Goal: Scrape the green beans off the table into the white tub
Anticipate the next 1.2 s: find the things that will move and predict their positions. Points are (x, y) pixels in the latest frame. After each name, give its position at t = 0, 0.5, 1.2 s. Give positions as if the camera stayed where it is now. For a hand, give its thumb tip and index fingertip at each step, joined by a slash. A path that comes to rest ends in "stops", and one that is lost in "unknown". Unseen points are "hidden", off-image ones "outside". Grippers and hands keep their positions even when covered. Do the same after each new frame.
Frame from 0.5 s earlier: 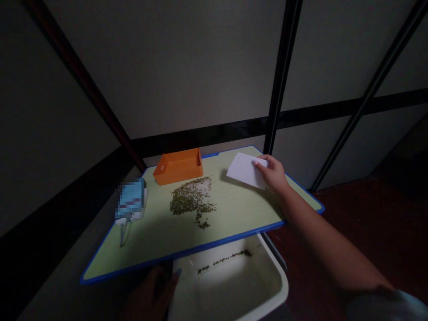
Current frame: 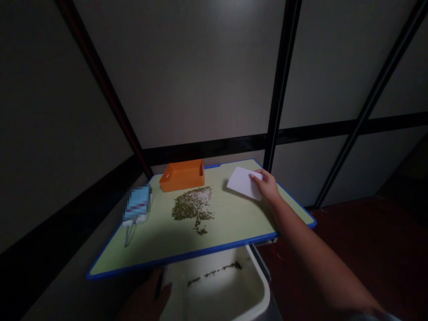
white plastic tub: (214, 287) (207, 293) outside
left hand: (163, 281)/(163, 273) (153, 291)/(153, 295) (137, 302)/(138, 287)

